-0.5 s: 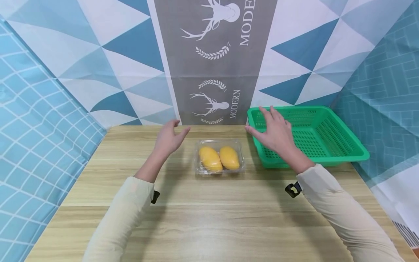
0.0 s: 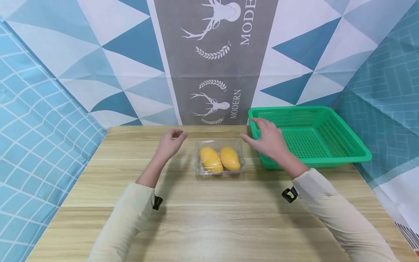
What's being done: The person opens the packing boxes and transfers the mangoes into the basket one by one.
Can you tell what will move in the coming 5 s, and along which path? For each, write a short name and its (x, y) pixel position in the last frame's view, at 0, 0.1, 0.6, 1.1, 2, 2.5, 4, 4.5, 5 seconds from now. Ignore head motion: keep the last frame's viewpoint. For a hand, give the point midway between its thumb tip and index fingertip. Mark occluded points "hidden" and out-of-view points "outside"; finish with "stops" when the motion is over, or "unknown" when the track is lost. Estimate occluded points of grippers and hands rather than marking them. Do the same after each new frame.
left hand: (180, 132) (180, 133) (182, 139) (183, 144) (189, 152) (190, 153) stops
right hand: (243, 125) (242, 126) (238, 131) (234, 136) (224, 148) (216, 153) (199, 165) stops

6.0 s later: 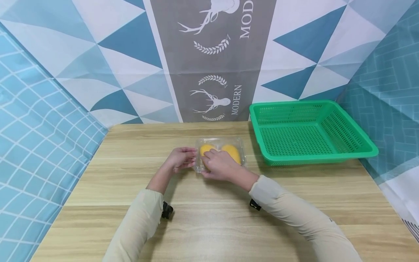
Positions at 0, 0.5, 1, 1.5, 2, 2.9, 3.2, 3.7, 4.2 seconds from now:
right hand: (199, 167) (201, 169) (201, 168) (200, 168) (199, 169) (218, 166) (225, 165) (230, 164) (230, 163)

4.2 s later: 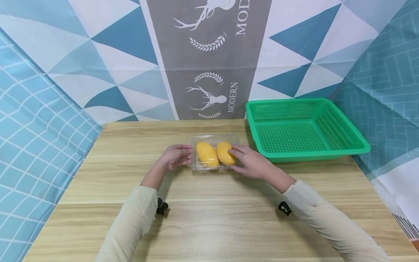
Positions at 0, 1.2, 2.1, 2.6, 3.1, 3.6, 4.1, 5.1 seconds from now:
left hand: (187, 150) (187, 150) (187, 149) (187, 149) (183, 147) (182, 141) (183, 136) (184, 126)
right hand: (226, 160) (228, 158) (228, 158) (229, 158) (229, 158) (228, 150) (229, 134) (233, 120)

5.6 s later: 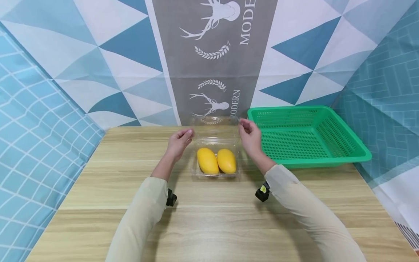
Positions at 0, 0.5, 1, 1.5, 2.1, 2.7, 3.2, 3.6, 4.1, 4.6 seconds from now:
left hand: (187, 131) (186, 130) (186, 131) (186, 130) (185, 131) (186, 133) (186, 135) (186, 137) stops
right hand: (237, 122) (234, 126) (233, 127) (232, 129) (232, 128) (231, 130) (231, 131) (230, 133) stops

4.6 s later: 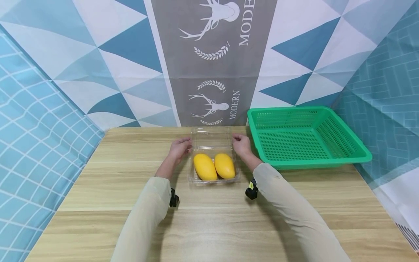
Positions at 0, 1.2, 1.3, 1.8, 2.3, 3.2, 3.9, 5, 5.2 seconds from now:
left hand: (186, 140) (186, 142) (186, 142) (184, 145) (185, 148) (185, 151) stops
right hand: (230, 137) (230, 138) (230, 137) (232, 139) (231, 139) (222, 149) (215, 156) (214, 165) (215, 164)

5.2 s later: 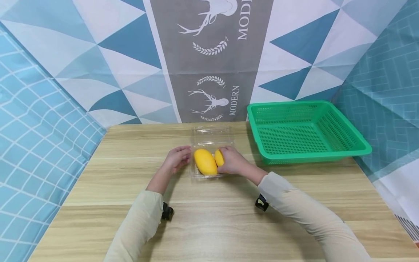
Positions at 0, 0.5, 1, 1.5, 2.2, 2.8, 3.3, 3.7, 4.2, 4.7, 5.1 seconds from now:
yellow mango: (223, 159) (222, 159) (221, 157) (220, 154) (223, 148) (225, 142) (228, 136) (233, 133) (241, 129) (249, 127) (251, 127)
right hand: (215, 159) (215, 159) (215, 159) (215, 154) (217, 145) (219, 140) (222, 134) (227, 130) (236, 127) (244, 125) (246, 125)

